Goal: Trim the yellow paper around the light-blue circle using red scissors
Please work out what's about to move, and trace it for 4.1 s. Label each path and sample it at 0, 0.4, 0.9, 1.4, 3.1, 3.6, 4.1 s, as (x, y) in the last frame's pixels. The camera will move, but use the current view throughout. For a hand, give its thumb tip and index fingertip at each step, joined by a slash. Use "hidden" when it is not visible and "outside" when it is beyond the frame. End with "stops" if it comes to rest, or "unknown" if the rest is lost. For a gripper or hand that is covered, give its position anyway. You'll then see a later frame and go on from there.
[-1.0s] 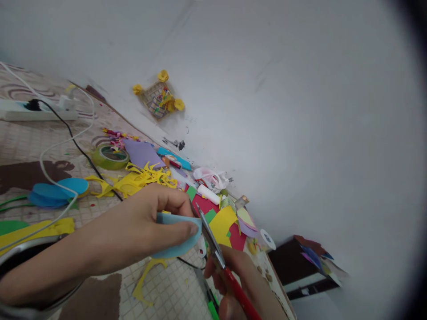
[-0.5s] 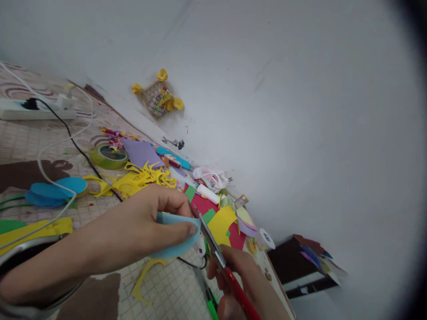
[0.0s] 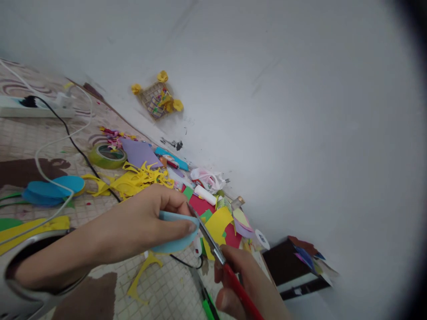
red and yellow-handled scissors: (222, 261) (244, 230) (241, 217) (240, 211) (246, 227) (271, 237) (206, 267)
light-blue paper circle: (177, 235) (183, 246) (188, 209) (197, 212) (185, 232) (120, 194) hidden
yellow paper cutout: hidden hidden (166, 213) (177, 204) (196, 214) (105, 211) hidden
left hand: (197, 227)/(181, 238) (210, 237)/(186, 247) (190, 205)/(172, 209) (186, 190)/(170, 199) (202, 202)/(190, 216) (117, 199)/(108, 208) (58, 218)/(64, 202)
right hand: (215, 305)/(216, 278) (195, 243)/(205, 240) (209, 207)/(214, 213) (210, 211)/(213, 215) (204, 218)/(213, 227) (242, 227)/(229, 234) (183, 269)/(181, 267)

